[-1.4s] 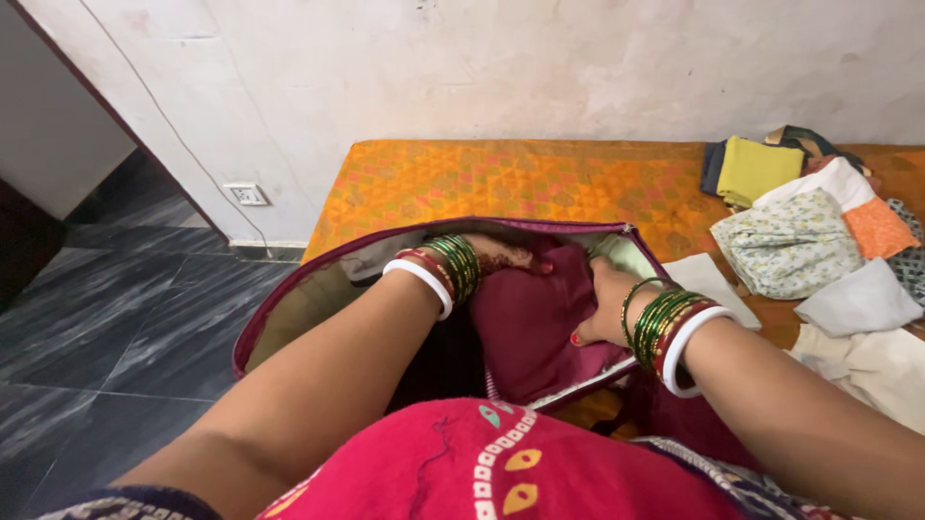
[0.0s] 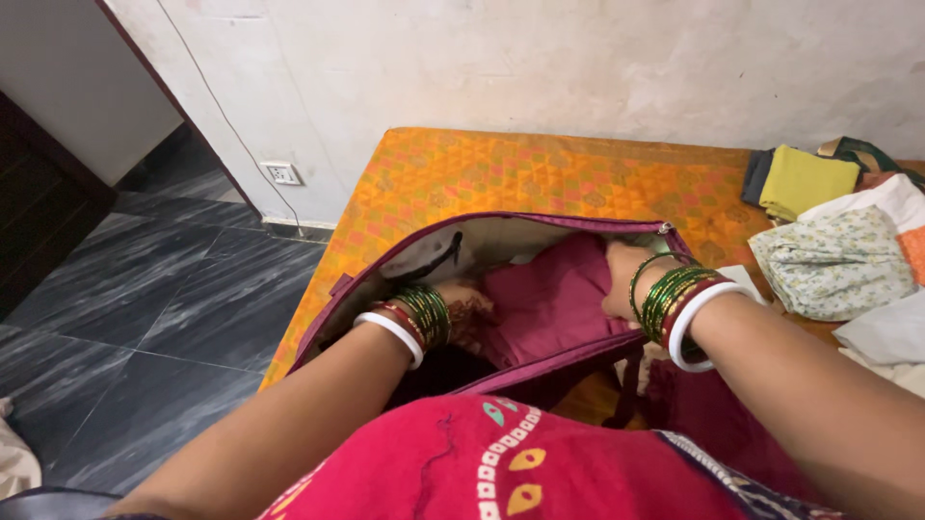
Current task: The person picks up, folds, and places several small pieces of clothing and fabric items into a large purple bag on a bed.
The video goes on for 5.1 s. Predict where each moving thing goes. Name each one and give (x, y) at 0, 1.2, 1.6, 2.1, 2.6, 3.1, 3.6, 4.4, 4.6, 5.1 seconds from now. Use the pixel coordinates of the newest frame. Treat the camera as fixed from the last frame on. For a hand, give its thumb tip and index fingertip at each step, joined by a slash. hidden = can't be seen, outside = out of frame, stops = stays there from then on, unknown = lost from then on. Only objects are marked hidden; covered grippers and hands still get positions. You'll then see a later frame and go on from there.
folded maroon garment with striped trim: (549, 300) (541, 322) (572, 331) (579, 326) (588, 321) stops
maroon ruffled top with white label: (708, 412) (708, 412) (708, 412) (708, 412) (842, 458) (825, 453) (884, 432) (739, 312) (635, 301) (554, 298)
left hand: (494, 304)/(502, 308) (511, 374)/(525, 285) (528, 350)/(535, 297) (706, 319)/(693, 305) (801, 457)/(782, 428) (773, 455)/(750, 427) (760, 392)/(757, 373) (621, 200)/(677, 218) (535, 192)/(596, 203) (450, 183)/(519, 181)
right hand: (606, 310)/(624, 268) (581, 375)/(544, 282) (606, 298)/(609, 271) (796, 441)/(795, 441) (790, 519)/(761, 478) (774, 484)/(768, 459) (814, 385)/(786, 363) (881, 194)/(873, 182) (787, 197)/(704, 215) (693, 208)/(701, 112)

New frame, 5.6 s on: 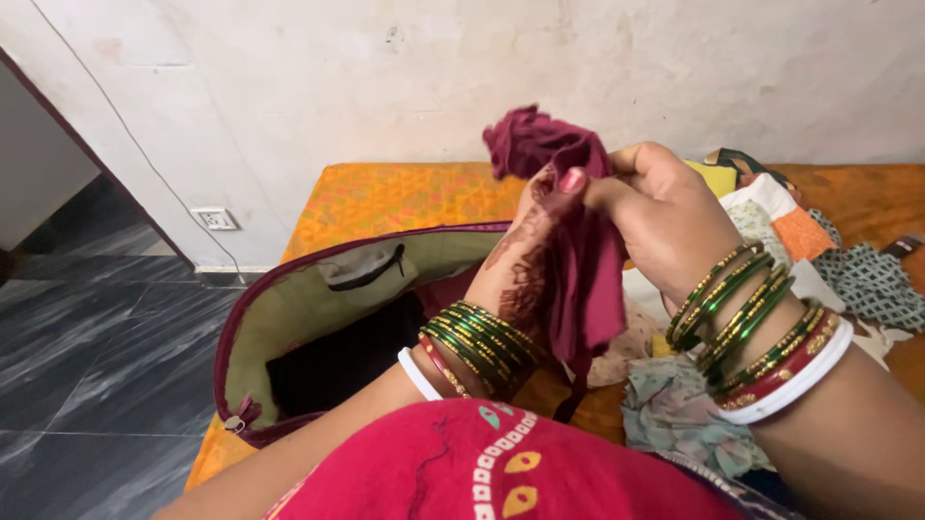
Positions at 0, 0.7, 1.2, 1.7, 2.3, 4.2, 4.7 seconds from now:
maroon ruffled top with white label: (578, 238) (591, 224) (527, 272) (513, 275) (542, 231) (882, 204) (882, 289)
left hand: (559, 173)/(589, 163) (423, 175)/(446, 169) (415, 224)/(418, 231) (441, 234)/(451, 232) (338, 173)/(344, 164) outside (679, 94)/(689, 108)
right hand: (589, 181)/(582, 172) (726, 156)/(680, 145) (642, 258)/(653, 255) (570, 260)/(601, 212) (747, 201)/(738, 178) unknown

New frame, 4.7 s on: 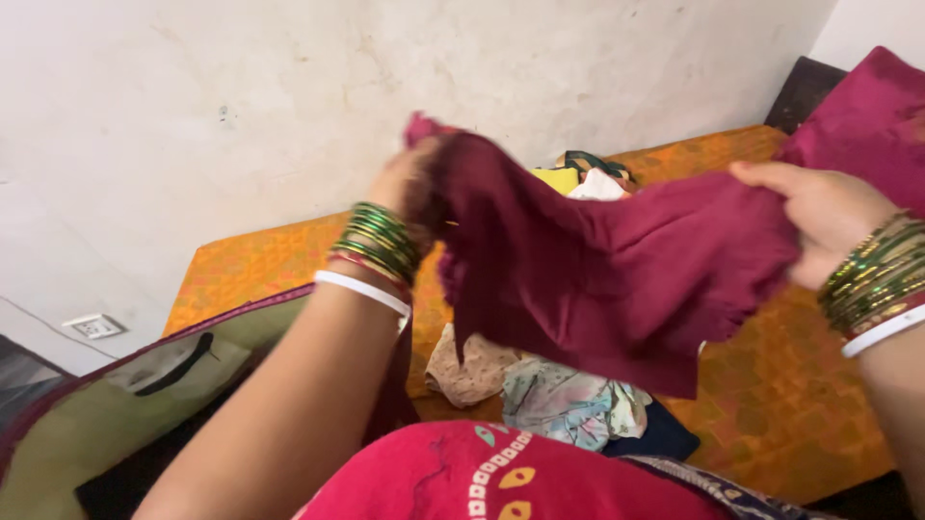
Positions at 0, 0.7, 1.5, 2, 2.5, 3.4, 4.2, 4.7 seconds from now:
maroon ruffled top with white label: (600, 274) (562, 313) (564, 297) (562, 303) (491, 242) (548, 243) (588, 222) (590, 252)
left hand: (445, 137)/(464, 145) (461, 162)/(461, 157) (512, 240)/(544, 203) (538, 219)/(559, 189) (488, 162)/(504, 141) (431, 172)/(436, 132) (540, 242)/(535, 208) (519, 221)/(548, 195)
right hand: (742, 168)/(728, 180) (664, 210)/(652, 190) (677, 200)/(679, 190) (585, 206)/(577, 198) (537, 273)/(544, 265) (610, 159)/(599, 161) (601, 104)/(601, 114) (586, 64)/(579, 66)

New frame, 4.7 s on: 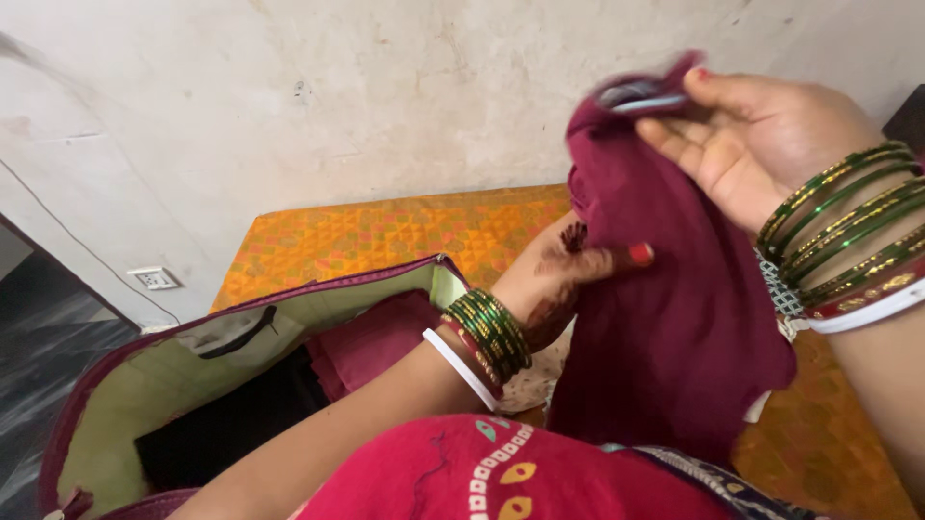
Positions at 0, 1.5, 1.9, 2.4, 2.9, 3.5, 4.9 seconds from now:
maroon ruffled top with white label: (672, 274) (630, 321) (594, 342) (697, 237) (631, 245) (452, 280) (317, 330)
left hand: (601, 232)/(632, 207) (568, 208)/(599, 205) (548, 199)/(566, 170) (526, 204)/(540, 202) (484, 203)/(516, 199) (397, 221)/(457, 223) (175, 250)/(277, 245)
right hand: (703, 72)/(694, 74) (622, 241)/(616, 176) (599, 305)/(564, 278) (726, 158)/(686, 188) (700, 155)/(637, 187) (464, 150)/(447, 191) (371, 286)/(356, 260)

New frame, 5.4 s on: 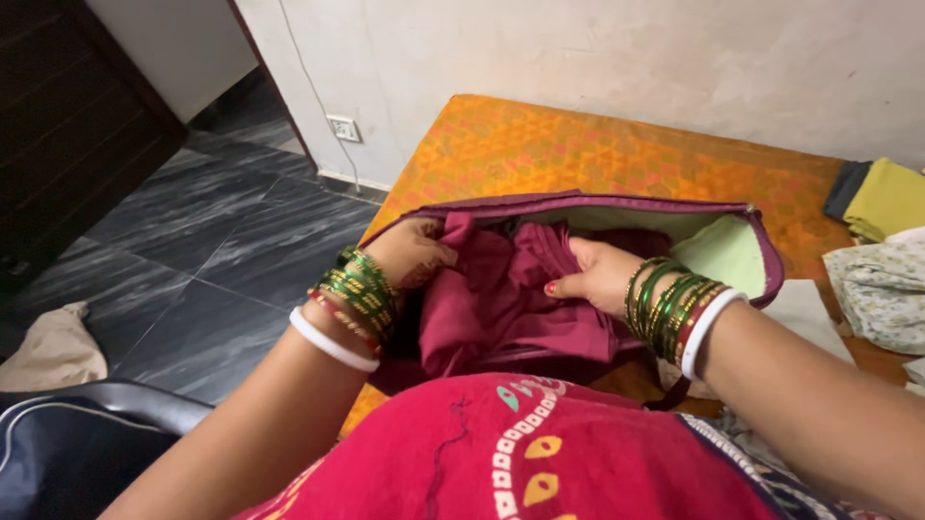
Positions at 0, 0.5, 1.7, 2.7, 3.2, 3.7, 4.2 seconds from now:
maroon ruffled top with white label: (513, 296) (500, 288) (485, 295) (462, 281) (428, 293) (457, 308) (457, 302)
left hand: (463, 254)/(476, 242) (417, 246)/(426, 239) (414, 296)/(414, 283) (415, 281)/(423, 262) (422, 257)/(425, 241) (432, 327)/(433, 298) (423, 335)/(434, 310)
right hand: (547, 290)/(527, 256) (543, 283)/(555, 235) (551, 279)/(557, 249) (506, 370)/(486, 327) (500, 344)/(476, 316) (539, 367)/(490, 287) (541, 361)/(504, 286)

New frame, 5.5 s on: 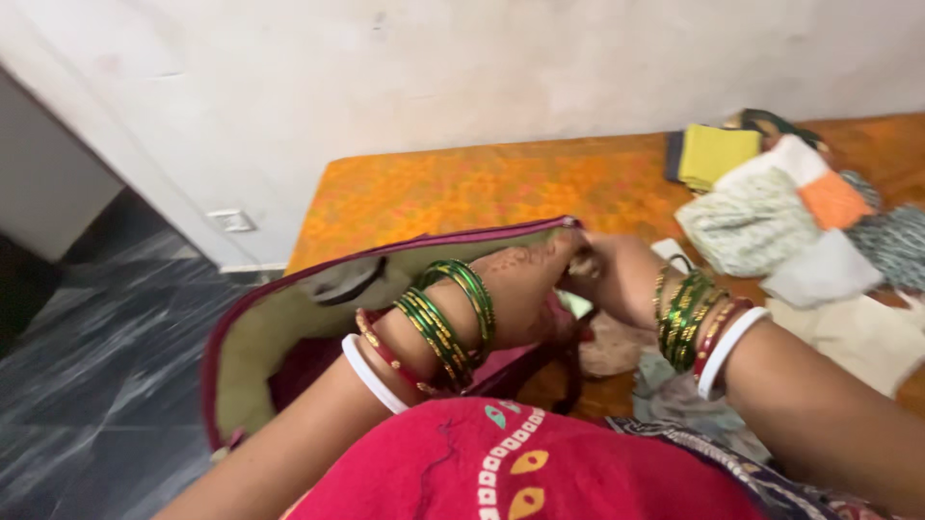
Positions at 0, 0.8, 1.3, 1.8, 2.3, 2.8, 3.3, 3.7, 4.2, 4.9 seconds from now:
pastel star-print baby garment: (687, 397) (729, 386) (735, 383) (702, 453) (692, 322) (784, 306) (794, 280) (777, 253) (634, 247) (634, 249)
left hand: (576, 329)/(572, 253) (688, 385)/(675, 342) (707, 389)/(673, 333) (645, 450)/(642, 440) (672, 286)/(673, 290) (760, 271)/(771, 271) (668, 229)/(690, 224) (637, 221)/(665, 203) (543, 133)/(608, 146) (600, 120)/(620, 135)
right hand: (565, 295)/(558, 269) (799, 405)/(792, 408) (902, 462)/(894, 462) (854, 446)/(843, 443) (814, 410)/(804, 408) (826, 296)/(756, 288) (846, 288)/(789, 254) (847, 219)/(826, 181) (679, 149)/(689, 10) (672, 155)/(648, 112)

